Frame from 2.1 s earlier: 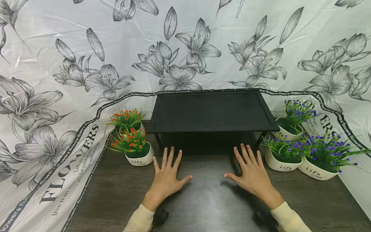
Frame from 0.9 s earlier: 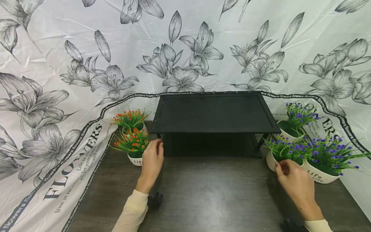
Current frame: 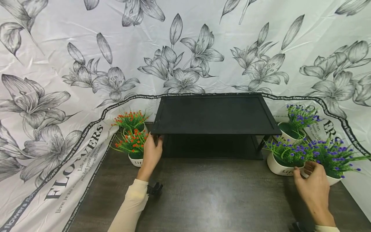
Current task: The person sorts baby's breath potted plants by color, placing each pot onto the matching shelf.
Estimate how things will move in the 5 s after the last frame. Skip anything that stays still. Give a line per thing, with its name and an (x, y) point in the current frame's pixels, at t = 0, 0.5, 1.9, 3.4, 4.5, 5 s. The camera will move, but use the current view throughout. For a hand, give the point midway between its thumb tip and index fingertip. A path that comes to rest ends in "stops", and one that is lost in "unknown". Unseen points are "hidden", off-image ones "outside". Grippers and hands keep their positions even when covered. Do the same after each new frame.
white pot with purple flowers: (286, 160) (286, 159) (283, 161) (249, 160) (217, 151) (205, 150)
right hand: (304, 166) (297, 163) (286, 167) (247, 165) (218, 155) (206, 154)

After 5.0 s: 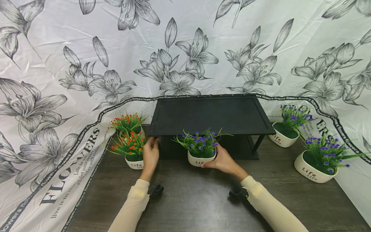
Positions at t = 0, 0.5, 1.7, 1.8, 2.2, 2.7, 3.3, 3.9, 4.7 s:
white pot with purple flowers: (201, 151) (190, 151) (183, 149) (183, 148) (184, 147) (183, 143) (181, 139) stops
right hand: (202, 154) (190, 152) (182, 149) (183, 148) (184, 146) (183, 143) (182, 136) (181, 137) (185, 137)

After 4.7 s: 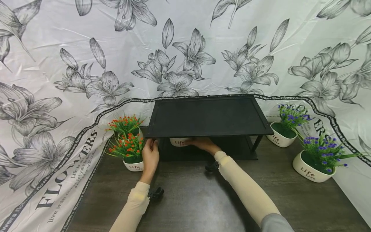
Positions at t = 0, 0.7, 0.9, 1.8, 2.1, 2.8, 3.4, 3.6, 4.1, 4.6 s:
right hand: (184, 139) (209, 136) (216, 140) (260, 150) (273, 154) (306, 158) (350, 166) (355, 169) (338, 165) (312, 163)

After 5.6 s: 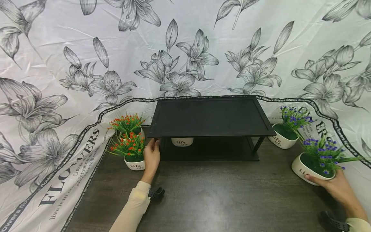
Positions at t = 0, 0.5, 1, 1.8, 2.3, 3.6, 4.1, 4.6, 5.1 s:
white pot with purple flowers: (317, 165) (312, 162) (293, 157) (249, 152) (226, 150) (208, 148) (207, 145) (206, 141) (205, 140)
right hand: (311, 164) (308, 161) (290, 161) (250, 153) (224, 154) (206, 150) (207, 142) (206, 134) (206, 135)

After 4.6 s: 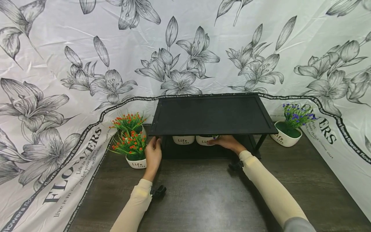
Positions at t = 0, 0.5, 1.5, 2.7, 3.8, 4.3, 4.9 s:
right hand: (208, 132) (208, 134) (217, 130) (271, 139) (300, 136) (294, 133) (289, 132)

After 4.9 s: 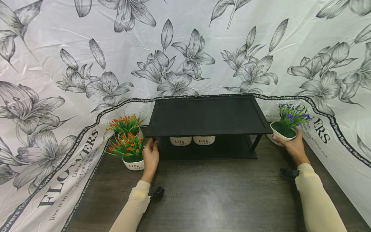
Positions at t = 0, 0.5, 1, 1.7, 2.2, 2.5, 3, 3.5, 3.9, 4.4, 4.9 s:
white pot with purple flowers: (285, 129) (286, 129) (287, 130) (289, 131) (291, 132) (291, 134) (291, 138) (287, 145) (284, 149) (271, 151) (253, 155)
right hand: (285, 132) (285, 132) (285, 133) (290, 135) (293, 137) (294, 137) (289, 144) (287, 152) (284, 155) (272, 155) (255, 161)

